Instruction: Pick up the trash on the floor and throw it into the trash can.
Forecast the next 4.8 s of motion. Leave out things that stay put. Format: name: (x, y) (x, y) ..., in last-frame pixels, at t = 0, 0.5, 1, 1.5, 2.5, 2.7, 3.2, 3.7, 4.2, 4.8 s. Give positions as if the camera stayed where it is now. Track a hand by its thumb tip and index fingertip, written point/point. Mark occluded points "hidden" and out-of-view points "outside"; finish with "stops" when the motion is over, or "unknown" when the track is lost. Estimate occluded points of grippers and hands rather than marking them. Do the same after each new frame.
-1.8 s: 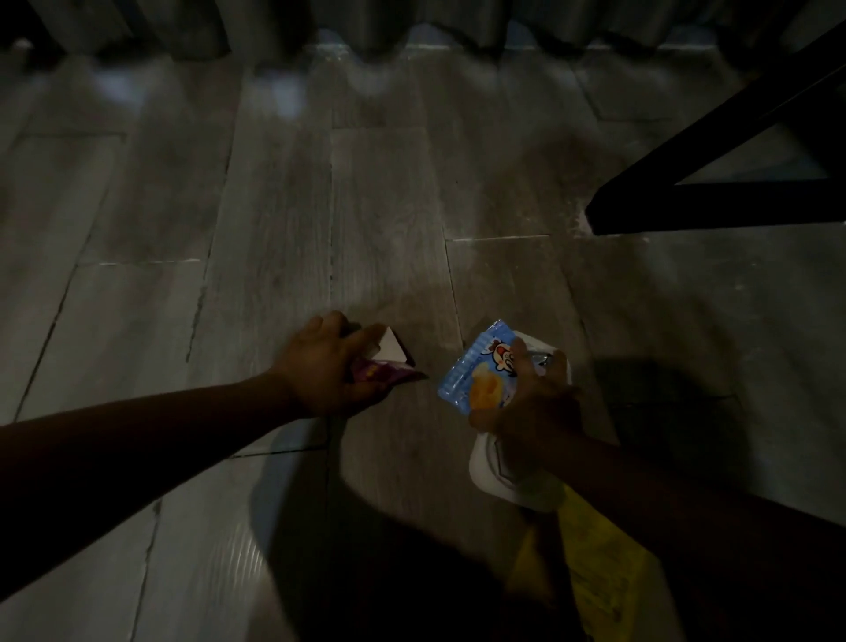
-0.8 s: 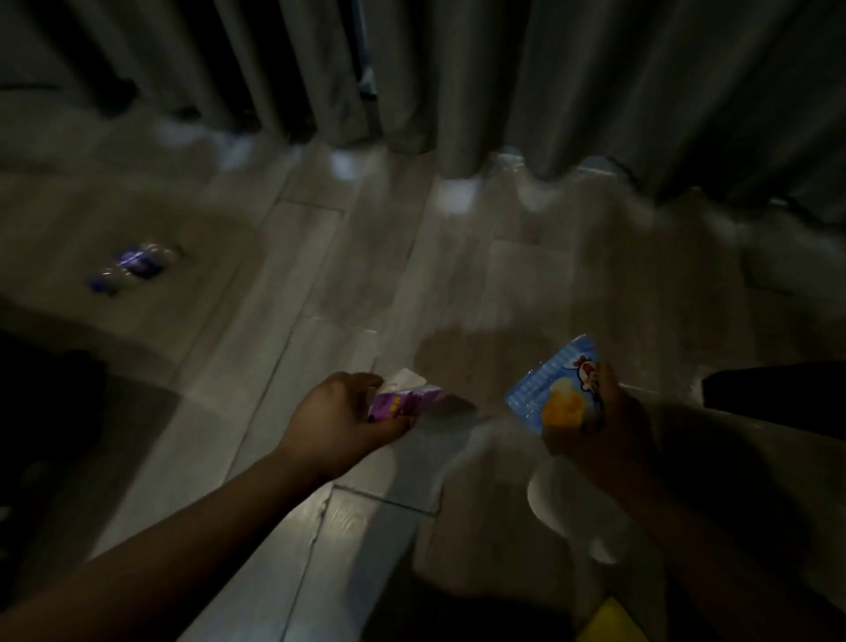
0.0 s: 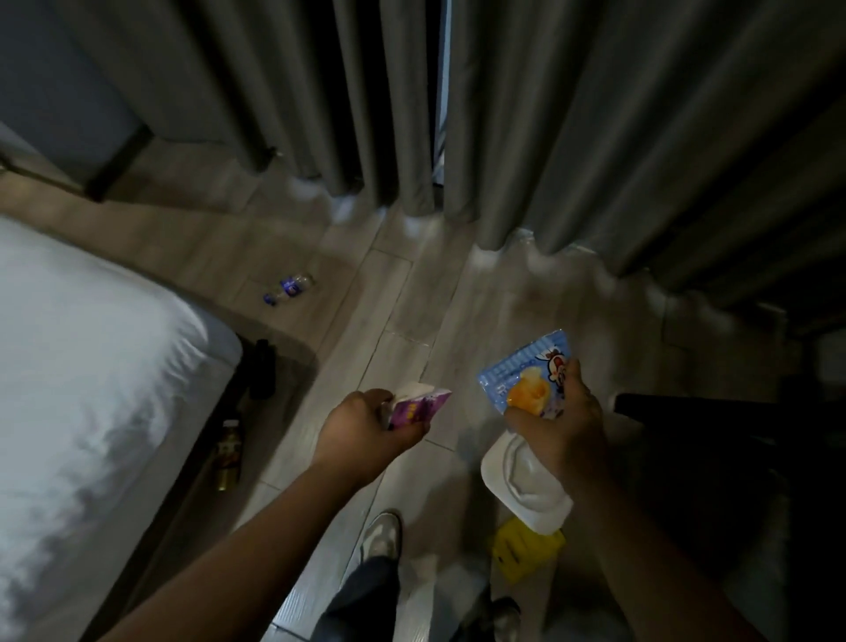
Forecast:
purple wrapper with white packaging: (415, 405) (657, 535) hidden hidden hidden hidden hidden hidden hidden hidden
blue snack packet with white plastic tray: (529, 390) outside hidden hidden hidden hidden hidden hidden hidden hidden
left hand: (428, 423)/(399, 408) (749, 627)/(630, 584) unknown
right hand: (504, 418)/(571, 358) outside unknown

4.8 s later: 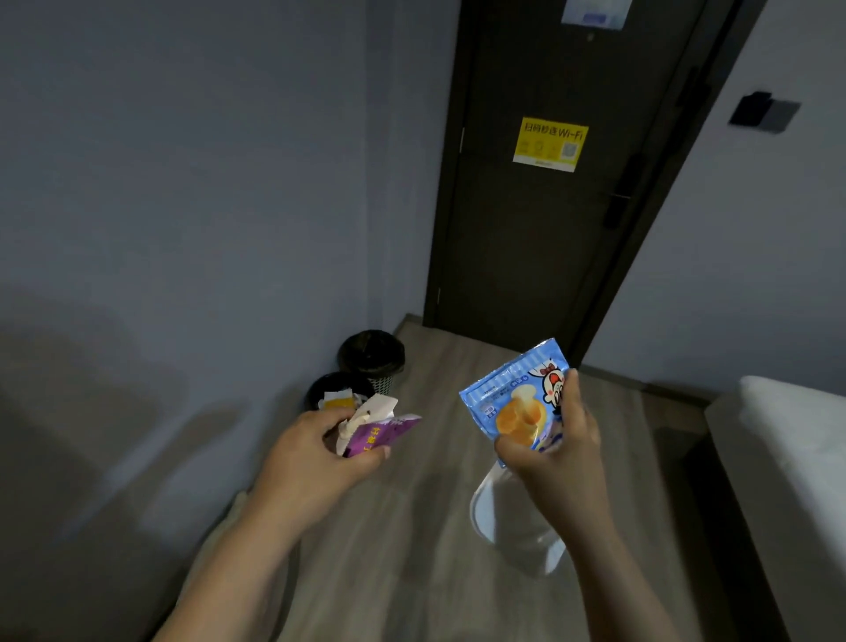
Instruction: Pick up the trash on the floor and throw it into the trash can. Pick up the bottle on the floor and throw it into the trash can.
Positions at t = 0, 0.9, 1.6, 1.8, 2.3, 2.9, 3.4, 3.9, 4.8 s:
purple wrapper with white packaging: (375, 428) (379, 268) (350, 306) (349, 330) (353, 385) (335, 384) hidden hidden hidden
blue snack packet with white plastic tray: (521, 410) (449, 256) (396, 272) (390, 298) (387, 349) (356, 379) (336, 393) (336, 393) hidden
left hand: (389, 453)/(377, 424) (386, 278)/(379, 269) (354, 308)/(340, 306) (354, 331)/(342, 334) (354, 383)/(334, 377) (335, 396)/(328, 395) (322, 395)/(313, 393) (324, 344)/(312, 343) (379, 418)/(351, 431)
right hand: (500, 441)/(570, 365) (441, 271)/(470, 235) (388, 279)/(408, 253) (383, 303)/(400, 281) (383, 353)/(393, 332) (354, 382)/(360, 360) (341, 386)/(339, 375) (345, 335)/(337, 334) (357, 377)/(337, 390)

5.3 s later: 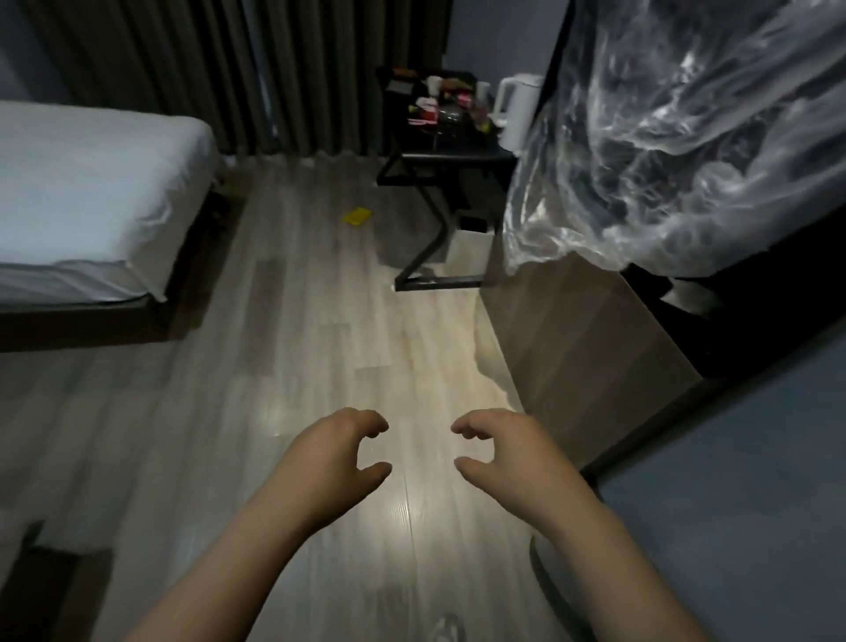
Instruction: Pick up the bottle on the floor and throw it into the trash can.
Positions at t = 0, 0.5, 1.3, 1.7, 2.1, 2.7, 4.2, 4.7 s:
left hand: (393, 458)/(393, 419) (317, 285)/(310, 267) (241, 144)/(238, 136) (238, 115)/(237, 111) (253, 79)/(250, 76) (240, 59)/(238, 58) (238, 69)/(233, 70) (246, 129)/(241, 130)
right hand: (460, 455)/(447, 423) (373, 268)/(362, 252) (287, 139)/(284, 133) (276, 117)/(275, 113) (290, 79)/(286, 76) (272, 61)/(270, 58) (257, 67)/(253, 68) (256, 120)/(250, 123)

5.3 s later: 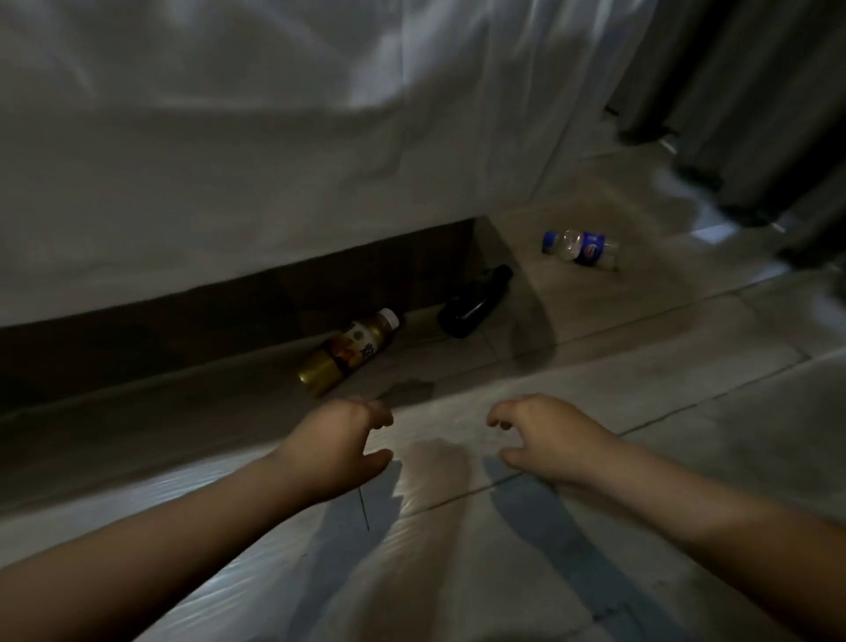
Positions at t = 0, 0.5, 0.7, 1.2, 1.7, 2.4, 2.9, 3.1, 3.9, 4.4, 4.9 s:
gold drink bottle with white cap: (349, 349) (349, 349) (349, 349) (349, 349) (386, 378) (381, 378) (388, 381) (393, 383) (409, 400) (491, 325) (667, 256)
dark translucent bottle with black cap: (473, 302) (473, 302) (473, 302) (473, 302) (471, 302) (483, 309) (525, 336) (523, 338) (493, 400) (608, 319) outside
left hand: (397, 447)/(399, 411) (386, 439)/(376, 398) (378, 443)/(360, 388) (366, 436)/(342, 367) (381, 431)/(373, 371) (376, 433)/(366, 371) (389, 417)/(377, 364) (392, 422)/(379, 365) (420, 434)/(396, 395) (510, 349)/(491, 313) (791, 242)/(711, 183)
right hand: (495, 449)/(483, 415) (485, 393)/(480, 354) (477, 380)/(479, 348) (464, 375)/(456, 318) (477, 373)/(467, 309) (473, 359)/(473, 318) (499, 357)/(520, 326) (506, 370)/(520, 337) (476, 427)/(500, 385) (573, 336)/(612, 304) outside

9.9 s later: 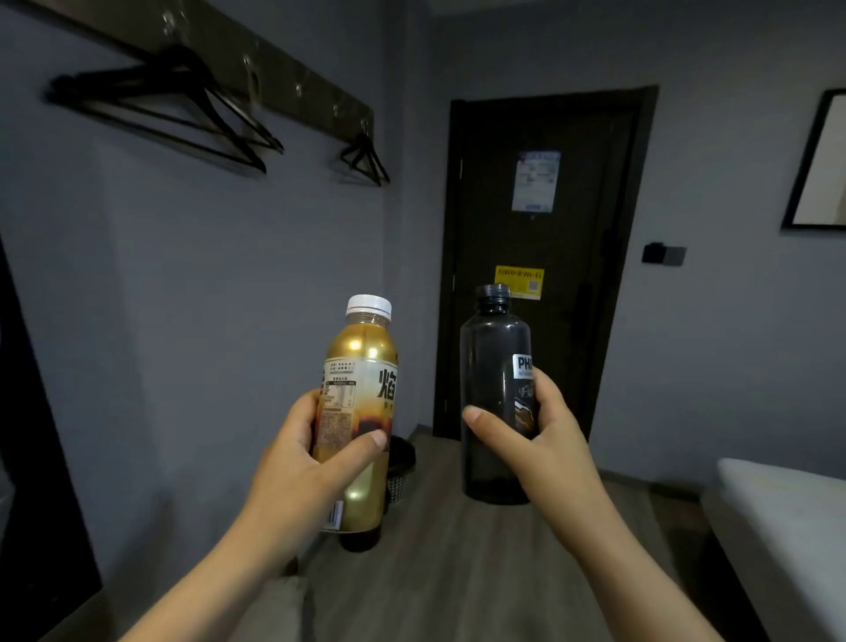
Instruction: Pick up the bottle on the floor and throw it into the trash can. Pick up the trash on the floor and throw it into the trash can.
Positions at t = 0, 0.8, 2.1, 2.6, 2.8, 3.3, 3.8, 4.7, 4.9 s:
gold drink bottle with white cap: (357, 416) (386, 341) (394, 338) (384, 363) (384, 379) (387, 416) stops
dark translucent bottle with black cap: (496, 397) (443, 351) (431, 372) (418, 399) (415, 412) (413, 442) (408, 447) hidden hidden
left hand: (381, 438)/(361, 394) (394, 354)/(386, 349) (395, 364)/(390, 364) (386, 394)/(380, 399) (385, 411)/(382, 416) (391, 446)/(385, 452) (387, 456)/(378, 461) (384, 418)/(378, 425) (386, 399)/(380, 405)
right hand: (469, 416)/(503, 361) (433, 355)/(445, 338) (423, 365)/(432, 368) (409, 394)/(418, 403) (405, 408)/(414, 415) (405, 439)/(413, 443) (401, 445)/(405, 447) (400, 413)/(398, 413) (398, 394)/(393, 395)

